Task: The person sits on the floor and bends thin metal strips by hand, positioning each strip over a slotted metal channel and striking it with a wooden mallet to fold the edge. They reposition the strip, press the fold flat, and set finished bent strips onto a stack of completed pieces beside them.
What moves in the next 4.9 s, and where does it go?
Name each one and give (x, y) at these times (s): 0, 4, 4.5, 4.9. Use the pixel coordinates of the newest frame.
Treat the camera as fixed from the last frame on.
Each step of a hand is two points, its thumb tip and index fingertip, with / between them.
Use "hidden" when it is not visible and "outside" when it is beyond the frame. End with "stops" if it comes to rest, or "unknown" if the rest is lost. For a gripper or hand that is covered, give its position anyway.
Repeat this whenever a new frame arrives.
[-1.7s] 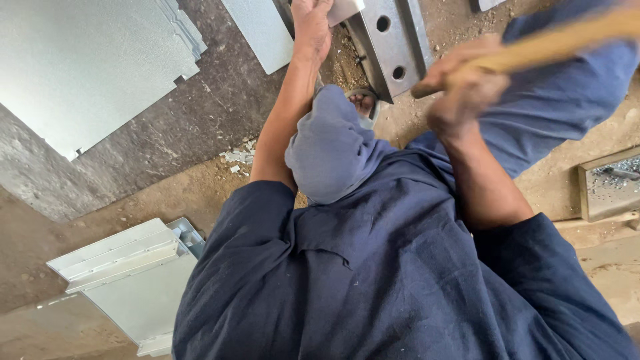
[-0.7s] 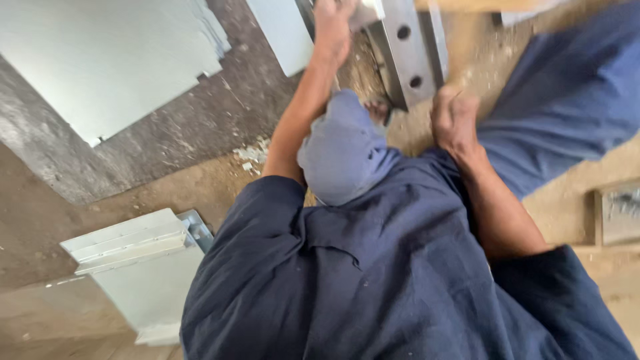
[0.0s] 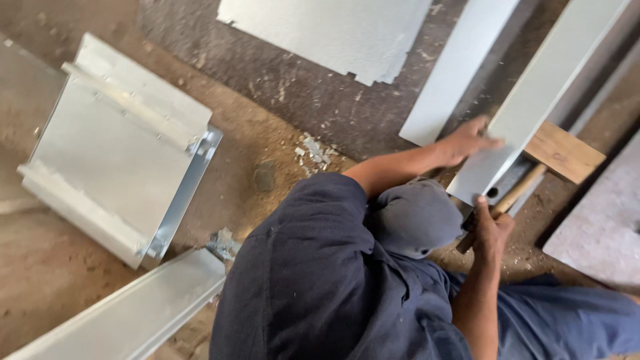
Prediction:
wooden mallet: (540, 170) (594, 202) (638, 208) (560, 155)
long thin metal strip: (540, 90) hidden (497, 145) (547, 73)
right hand: (480, 197)/(480, 210) (540, 226)/(513, 230) (587, 196)/(553, 200) (485, 189)/(489, 206)

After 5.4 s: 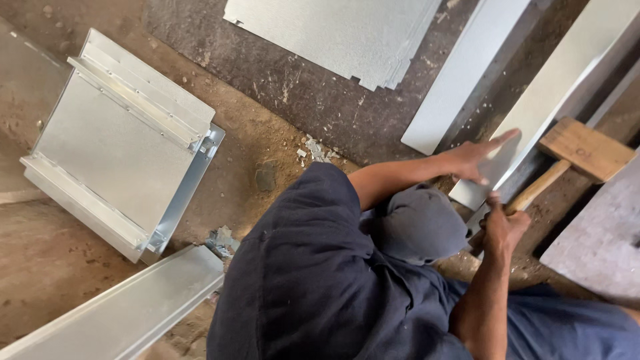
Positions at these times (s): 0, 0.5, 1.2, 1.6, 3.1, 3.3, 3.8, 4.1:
wooden mallet: (562, 166) outside (549, 282) (516, 246) (525, 208) (510, 225) (491, 227) (484, 244)
long thin metal strip: (545, 92) (483, 174) (463, 191) (467, 183) (474, 174) (470, 179) (457, 189) (452, 190)
left hand: (483, 189)/(519, 126) (479, 193)/(504, 137) (468, 188)/(475, 160) (467, 188)/(486, 148) (469, 187)/(489, 137) (472, 185)/(491, 143) (466, 182)/(478, 158) (459, 181)/(465, 165)
right hand: (491, 192)/(491, 212) (560, 267)/(538, 258) (501, 268)/(478, 270) (478, 271)/(457, 279) (516, 222)/(492, 231) (500, 244)/(481, 250) (472, 265)/(449, 277) (462, 269)/(439, 280)

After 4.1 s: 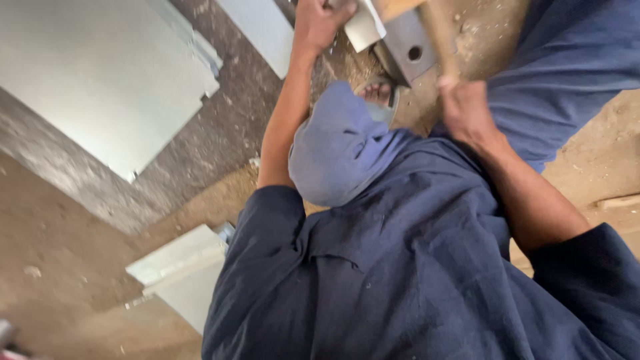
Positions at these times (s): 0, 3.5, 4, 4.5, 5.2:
wooden mallet: (436, 25) outside outside outside outside
long thin metal strip: (363, 24) outside hidden hidden outside
left hand: (355, 11)/outside outside unknown
right hand: (448, 72)/(447, 104) outside outside outside outside

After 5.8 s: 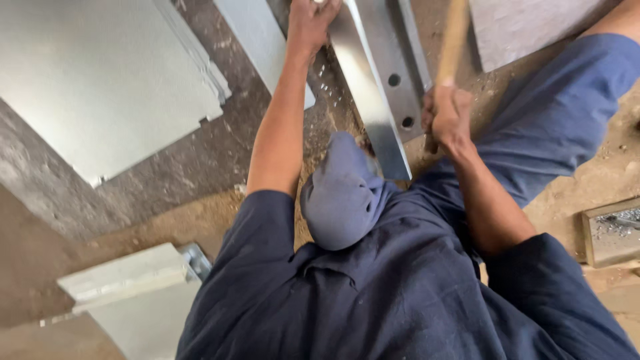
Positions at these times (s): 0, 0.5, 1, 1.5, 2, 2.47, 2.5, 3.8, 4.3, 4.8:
wooden mallet: (455, 35) (442, 33) (415, 12) outside outside (412, 21) (421, 24) (472, 54) stops
long thin metal strip: (358, 65) (359, 61) (352, 53) (352, 51) (347, 34) (354, 62) (354, 63) outside outside hidden
left hand: outside outside outside outside outside outside outside (413, 16)/(403, 16) (408, 52)/(412, 34) (374, 46)/(375, 21)
right hand: (440, 85)/(431, 101) (436, 94)/(428, 118) (409, 62)/(410, 83) (445, 4)/(422, 39) outside/(399, 15) (410, 53)/(407, 81) (416, 58)/(408, 83) (430, 120)/(471, 85) outside (390, 92)/(402, 83)

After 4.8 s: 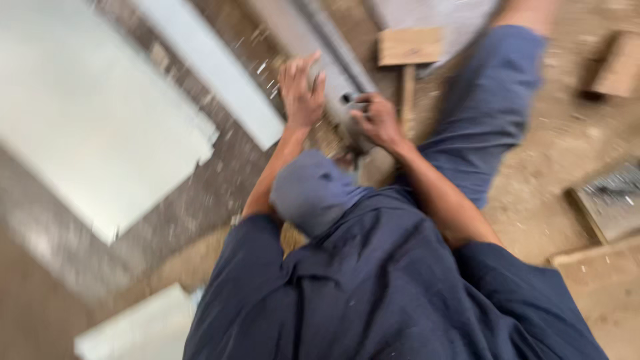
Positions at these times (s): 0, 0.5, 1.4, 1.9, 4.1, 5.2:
wooden mallet: (409, 68) (409, 68) (409, 68) (409, 68) (371, 99) (384, 91)
long thin metal strip: (208, 62) (242, 104) (222, 98) (268, 69) hidden hidden
left hand: (322, 77)/(316, 56) (274, 107)/(235, 94) (251, 119)/(223, 120) (270, 61)/(267, 50) unknown
right hand: (352, 113)/(360, 104) (359, 112)/(367, 114) (360, 111)/(365, 115) (347, 77)/(344, 84) (380, 125)/(392, 135) (395, 119)/(394, 136)

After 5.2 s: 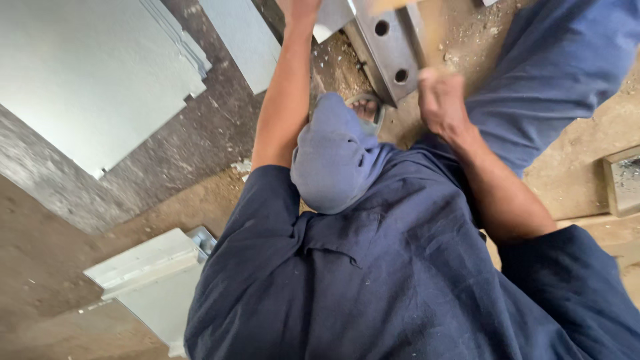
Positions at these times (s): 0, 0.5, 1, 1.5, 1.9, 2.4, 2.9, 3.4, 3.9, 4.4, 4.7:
wooden mallet: (430, 25) (472, 24) (410, 2) outside outside outside outside outside outside outside outside
right hand: (438, 66)/(430, 88) (452, 57)/(437, 81) (415, 55)/(420, 83) (374, 52)/(390, 63) (379, 48)/(392, 63) (404, 4)/(406, 27) outside outside outside outside outside

